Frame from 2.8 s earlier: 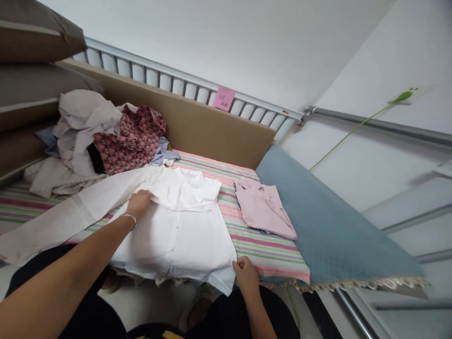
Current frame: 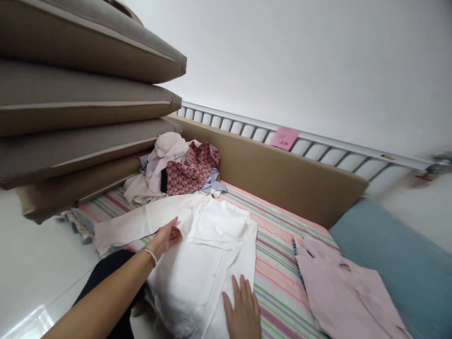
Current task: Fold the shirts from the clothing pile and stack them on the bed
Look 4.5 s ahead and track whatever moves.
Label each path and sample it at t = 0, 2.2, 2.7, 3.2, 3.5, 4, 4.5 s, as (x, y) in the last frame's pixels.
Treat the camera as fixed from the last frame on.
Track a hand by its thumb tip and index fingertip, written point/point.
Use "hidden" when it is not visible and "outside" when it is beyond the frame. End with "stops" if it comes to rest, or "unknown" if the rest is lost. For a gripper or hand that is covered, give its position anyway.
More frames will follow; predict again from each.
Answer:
right hand: (224, 294)/(233, 277) (250, 224)/(249, 226) (253, 222)/(252, 223) (257, 233)/(258, 232) (276, 298)/(273, 296) (274, 302)/(270, 299) (245, 234)/(248, 228)

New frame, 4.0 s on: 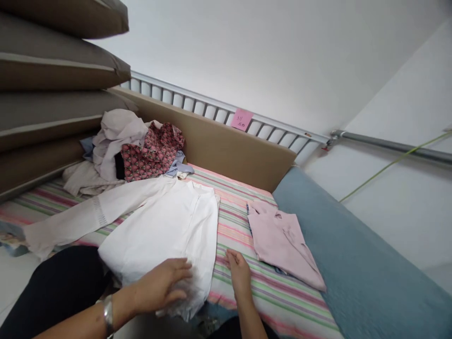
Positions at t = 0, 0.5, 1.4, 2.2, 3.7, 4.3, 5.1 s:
white long-sleeved shirt: (166, 234) (164, 230) (172, 225) hidden (167, 235) (167, 237) (177, 236)
left hand: (183, 300)/(194, 276) (188, 273)/(198, 246) (192, 258)/(196, 246) unknown
right hand: (228, 251)/(226, 250) (208, 207)/(211, 201) (197, 218)/(203, 211) (176, 238)/(182, 230) unknown

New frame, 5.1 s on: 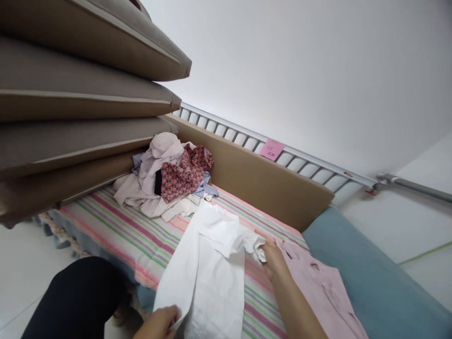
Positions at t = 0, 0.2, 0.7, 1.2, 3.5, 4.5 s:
white long-sleeved shirt: (210, 268) (211, 269) (209, 271) (212, 265) (212, 280) (215, 271)
left hand: (172, 329)/(175, 330) (174, 332)/(176, 333) outside/(176, 338) unknown
right hand: (254, 242)/(253, 229) (263, 236)/(261, 225) (262, 240)/(260, 228) (273, 264)/(270, 254) (293, 278)/(290, 279) outside/(187, 331)

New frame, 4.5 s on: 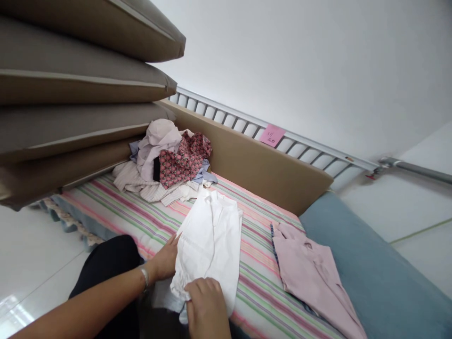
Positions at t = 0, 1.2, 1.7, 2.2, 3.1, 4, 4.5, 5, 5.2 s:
white long-sleeved shirt: (210, 247) (205, 247) (211, 234) (212, 238) (205, 250) (200, 269) (208, 278) (207, 274) (211, 254)
right hand: (195, 302)/(184, 295) (194, 262)/(201, 245) (194, 260)/(204, 244) (194, 262)/(205, 243) unknown

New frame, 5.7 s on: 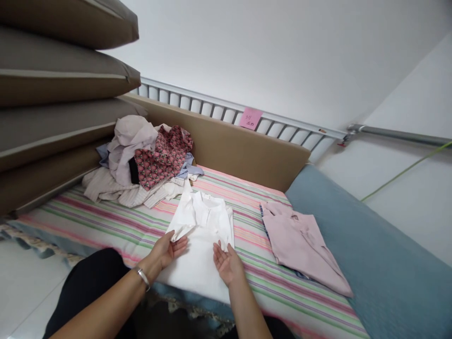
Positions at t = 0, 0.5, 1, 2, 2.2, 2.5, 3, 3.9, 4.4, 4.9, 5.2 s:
white long-sleeved shirt: (201, 243) (199, 247) (200, 249) (200, 247) (199, 246) (201, 245) (199, 245) (192, 284) (196, 252) (198, 245) (198, 244)
left hand: (177, 232)/(182, 234) (172, 225)/(170, 226) (173, 226)/(171, 230) (187, 243)/(191, 228) (162, 267)/(171, 241) (144, 272)/(169, 259) (160, 253)/(174, 247) (136, 300)/(155, 284) (163, 236)/(165, 242) (169, 233)/(168, 238) (167, 233)/(166, 234)
right hand: (225, 243)/(220, 242) (234, 244)/(233, 243) (231, 244)/(230, 249) (222, 252)/(226, 240) (226, 289)/(226, 263) (236, 305)/(220, 278) (242, 292)/(228, 276) (233, 314)/(223, 297) (225, 274)/(220, 272) (227, 253)/(224, 260) (229, 254)/(226, 260)

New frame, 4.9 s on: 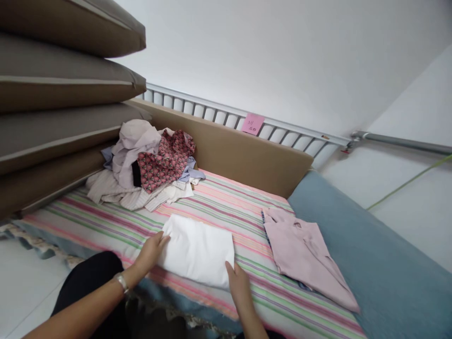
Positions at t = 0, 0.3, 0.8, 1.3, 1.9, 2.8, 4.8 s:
white long-sleeved shirt: (198, 250) (198, 248) (197, 249) (197, 248) (197, 248) (195, 247) (306, 240)
left hand: (170, 237)/(168, 241) (167, 236)/(166, 238) (163, 235)/(163, 231) (196, 244)/(201, 230) (187, 238)/(185, 224) (157, 234)/(162, 229) unknown
right hand: (227, 259)/(224, 267) (230, 260)/(226, 266) (234, 260)/(232, 259) (199, 247)/(201, 235) (216, 247)/(222, 236) (201, 271)/(194, 251) (297, 236)/(295, 234)

